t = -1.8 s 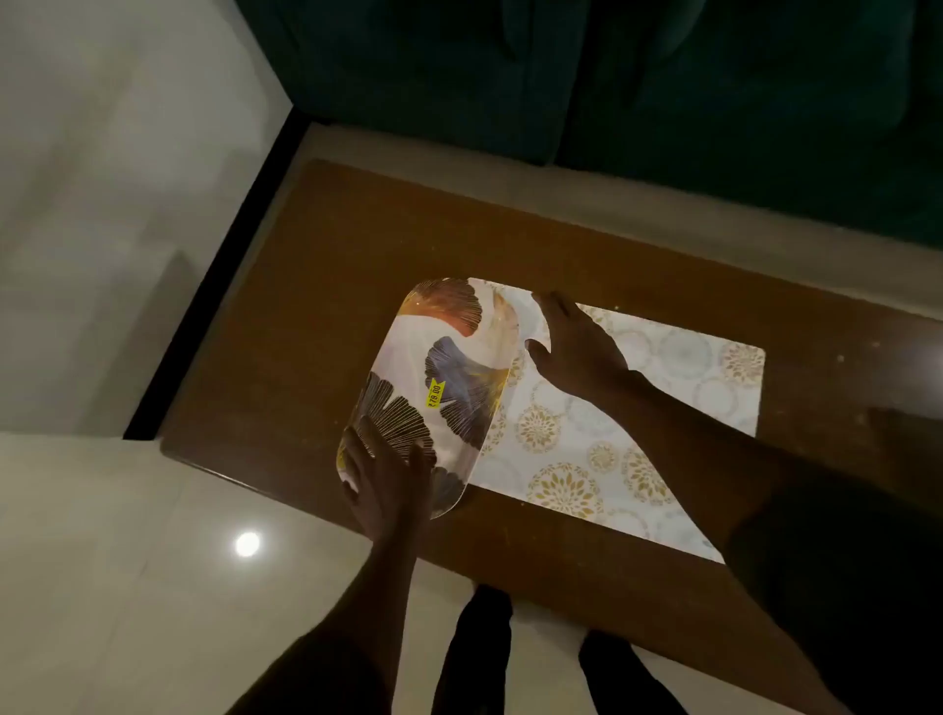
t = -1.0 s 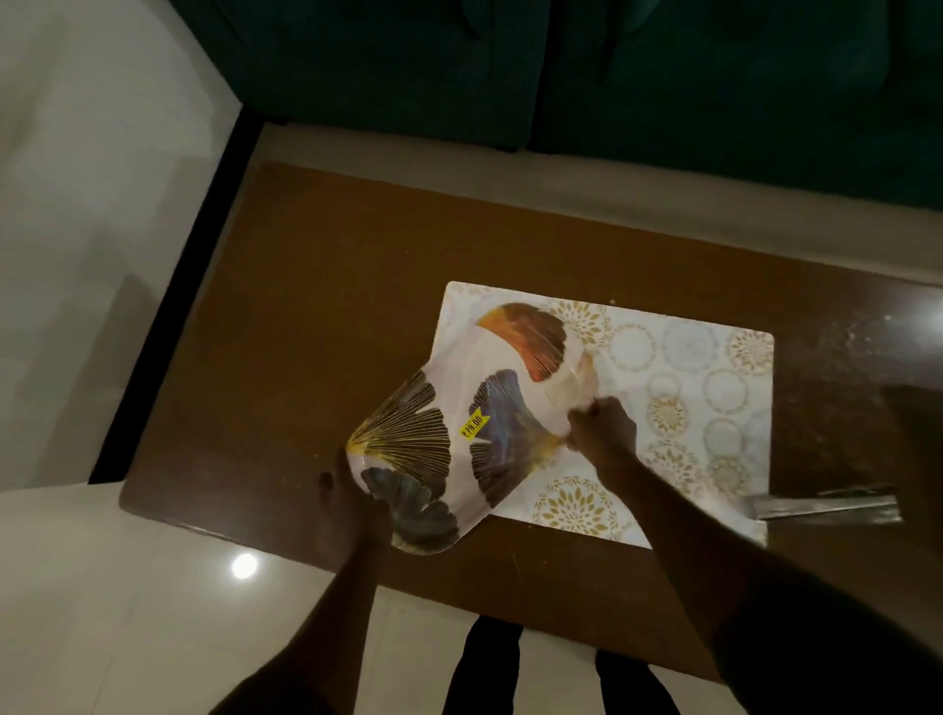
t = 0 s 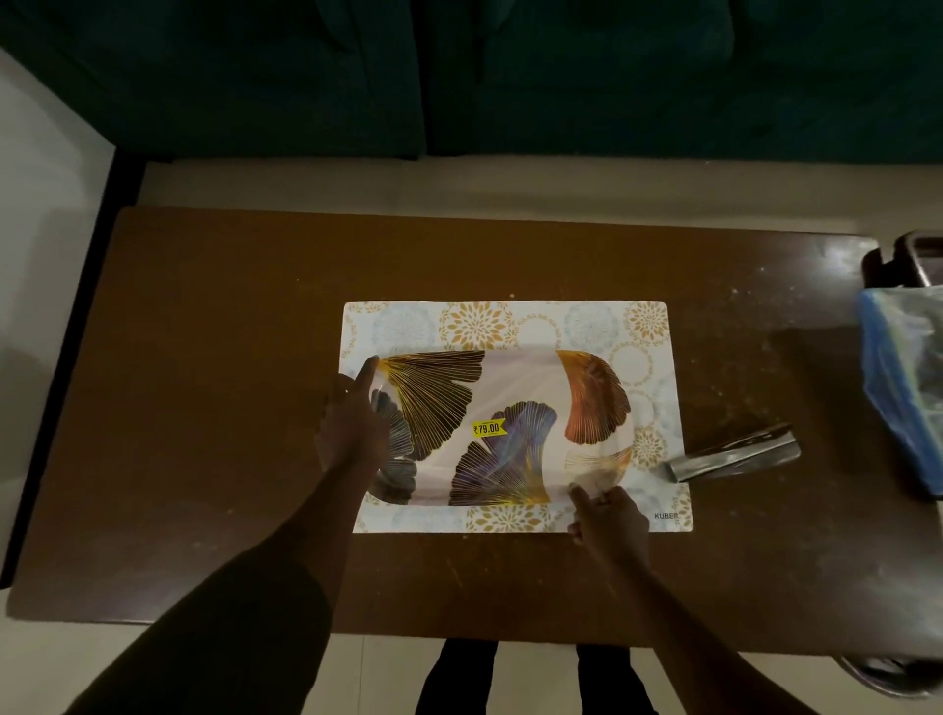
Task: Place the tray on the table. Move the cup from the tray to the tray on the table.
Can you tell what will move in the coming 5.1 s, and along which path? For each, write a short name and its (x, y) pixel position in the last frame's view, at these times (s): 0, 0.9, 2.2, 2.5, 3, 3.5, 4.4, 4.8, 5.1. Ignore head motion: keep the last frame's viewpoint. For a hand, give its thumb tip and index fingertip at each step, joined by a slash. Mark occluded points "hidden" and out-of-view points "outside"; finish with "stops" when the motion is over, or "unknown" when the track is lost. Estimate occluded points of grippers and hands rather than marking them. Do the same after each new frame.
leaf-patterned serving tray: (500, 427) (477, 420) stops
metal napkin holder: (734, 456) (738, 454) (708, 409) stops
left hand: (382, 392)/(369, 354) (621, 420)/(617, 372) (596, 424)/(590, 376) (635, 396)/(629, 348) (894, 356)/(904, 306) outside outside outside outside
right hand: (572, 485)/(585, 500) (743, 433)/(827, 453) (702, 436)/(750, 394) (808, 390)/(826, 370) outside outside outside outside outside

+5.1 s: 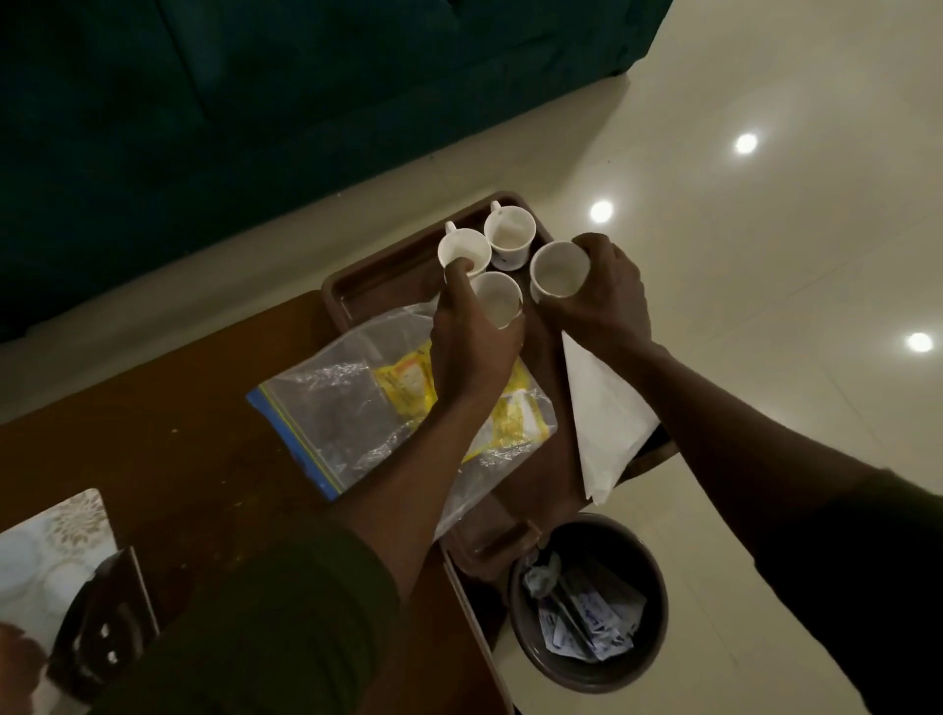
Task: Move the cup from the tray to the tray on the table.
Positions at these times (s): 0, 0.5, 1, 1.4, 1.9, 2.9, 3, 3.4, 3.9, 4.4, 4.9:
white cup: (495, 301) (300, 345) outside outside outside outside outside outside outside stops
white cup: (560, 271) (379, 281) outside outside outside outside outside outside stops
left hand: (523, 306)/(466, 262) (325, 358)/(245, 308) outside outside outside outside outside outside outside (64, 468)/outside (391, 339)/(346, 267)
right hand: (532, 292)/(572, 257) (341, 323)/(385, 263) outside outside outside outside outside outside outside (182, 399)/(191, 362) (470, 281)/(506, 255)

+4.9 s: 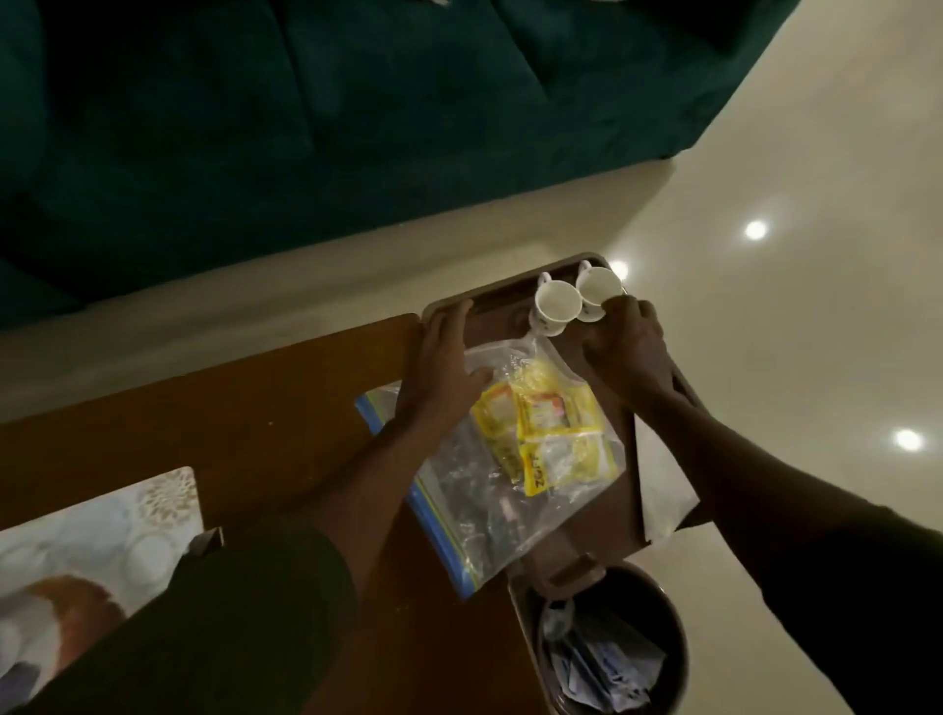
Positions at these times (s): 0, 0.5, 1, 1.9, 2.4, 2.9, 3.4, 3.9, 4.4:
white cup: (557, 304) (559, 300) (522, 274) outside outside outside outside outside outside
white cup: (598, 288) (590, 286) (602, 260) outside outside outside outside outside outside
left hand: (496, 367)/(466, 298) (577, 318)/(548, 268) (546, 289)/(516, 241) outside outside outside outside outside outside
right hand: (584, 328)/(604, 309) (574, 311)/(594, 264) (582, 279)/(608, 241) outside outside outside outside outside outside

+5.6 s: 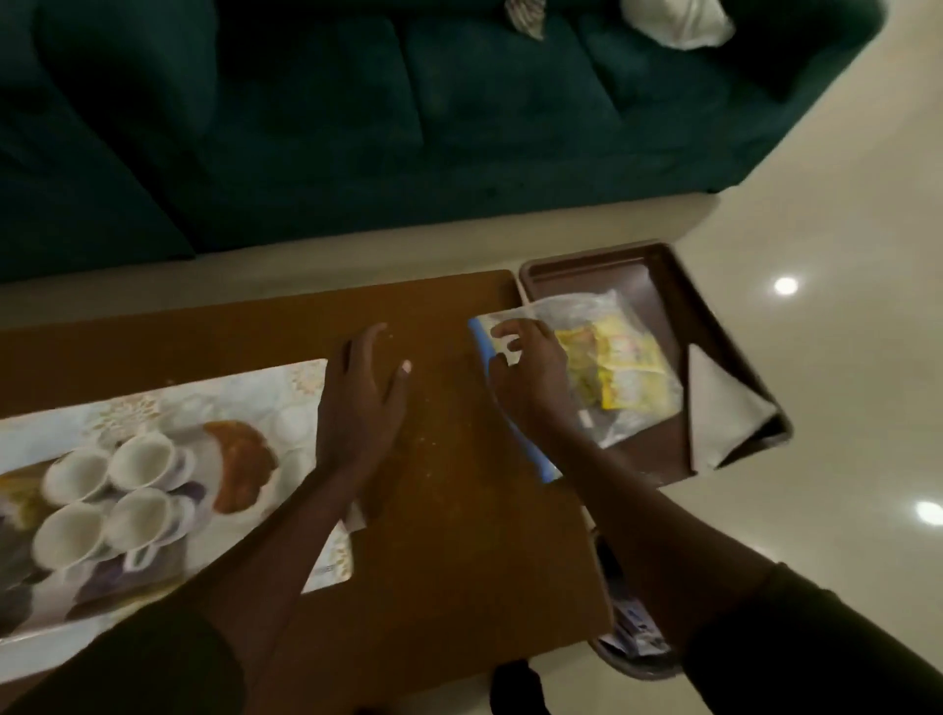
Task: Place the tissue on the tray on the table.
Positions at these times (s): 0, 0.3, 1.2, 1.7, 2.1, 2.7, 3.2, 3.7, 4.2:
folded white tissues: (722, 408) (722, 408) (721, 403) (709, 398) (719, 388) (533, 403) (356, 431) (331, 440) (331, 443)
left hand: (405, 360)/(382, 324) (524, 352)/(514, 326) (718, 427)/(697, 403) (721, 422)/(694, 404) (685, 336)/(714, 361) (511, 356)/(516, 335) (319, 396)/(321, 356) (310, 404)/(328, 365) (317, 396)/(337, 366)
right hand: (499, 357)/(496, 334) (658, 352)/(651, 332) (771, 399)/(775, 386) (725, 410)/(761, 385) (752, 392)/(747, 365) (527, 389)/(533, 374) (348, 435)/(367, 399) (324, 459)/(341, 442) (327, 478)/(341, 460)

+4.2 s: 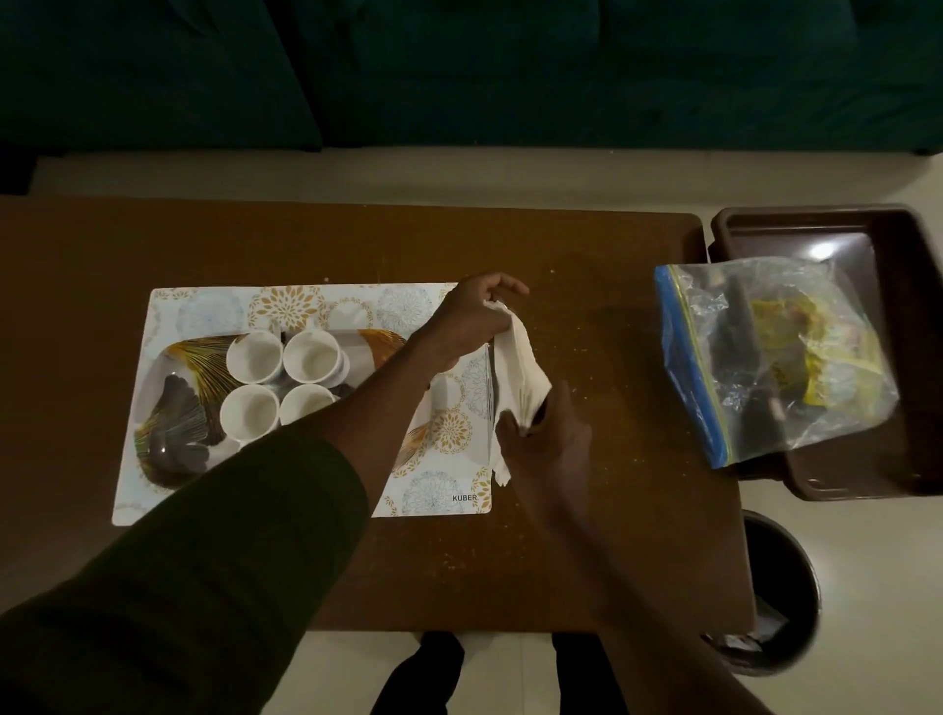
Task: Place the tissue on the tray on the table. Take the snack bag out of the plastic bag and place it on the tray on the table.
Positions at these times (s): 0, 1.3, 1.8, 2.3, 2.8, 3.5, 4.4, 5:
folded white tissues: (516, 380) (509, 393) (510, 394) (565, 458) stops
clear zip bag with blue seal: (772, 357) (772, 357) (772, 357) (772, 357) (761, 355) (877, 299) (739, 319) (784, 308)
yellow Zoff snack packet: (841, 358) (841, 358) (841, 358) (841, 358) (841, 358) hidden (770, 352) (744, 364)
yellow Zoff snack packet: (778, 341) (778, 341) (778, 341) (778, 341) (778, 341) hidden (697, 316) (717, 319)
left hand: (498, 326)/(524, 297) (467, 350)/(506, 318) (468, 349)/(504, 322) (564, 293)/(598, 261) (710, 334)/(657, 314) (913, 271)/(925, 262) (691, 257)/(714, 259) (740, 269)/(753, 265)
right hand: (506, 416)/(525, 401) (488, 444)/(521, 426) (498, 456)/(519, 453) (683, 353)/(681, 350) (867, 356)/(869, 338) outside/(934, 277) (836, 304)/(889, 284) (691, 282)/(691, 301)

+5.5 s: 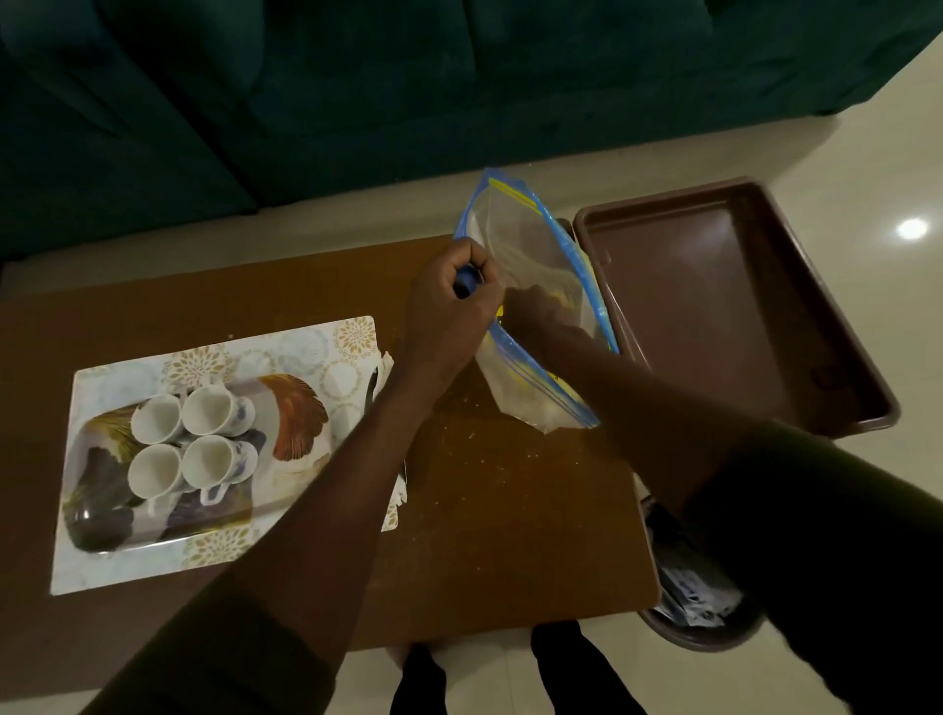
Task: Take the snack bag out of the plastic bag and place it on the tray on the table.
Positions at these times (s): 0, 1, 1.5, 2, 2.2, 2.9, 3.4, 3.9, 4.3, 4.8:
clear zip bag with blue seal: (530, 302) (546, 267) (592, 262) (614, 264) (617, 282) (575, 275) (574, 276) (606, 274) (627, 270) (605, 340)
yellow Zoff snack packet: (609, 343) (718, 320) (682, 358) (736, 346) stops
yellow Zoff snack packet: (531, 317) (577, 308) (615, 299) (593, 294) (568, 308) (585, 240) (747, 179) (765, 347) (769, 347) (842, 332)
left hand: (494, 287)/(493, 287) (506, 245)/(499, 206) (554, 246)/(550, 206) (566, 237)/(569, 198) (575, 251)/(582, 216) (539, 244)/(506, 192) (513, 254)/(505, 187) (550, 254)/(558, 194) (576, 246)/(579, 186) (561, 234)/(565, 201)
right hand: (512, 311)/(512, 316) (736, 279)/(724, 269) (715, 327)/(696, 290) (585, 284)/(580, 292) (577, 306)/(572, 313) (599, 206)/(583, 193) (788, 141)/(780, 120) (758, 315)/(743, 293) (784, 298)/(791, 270) (686, 361)/(684, 284)

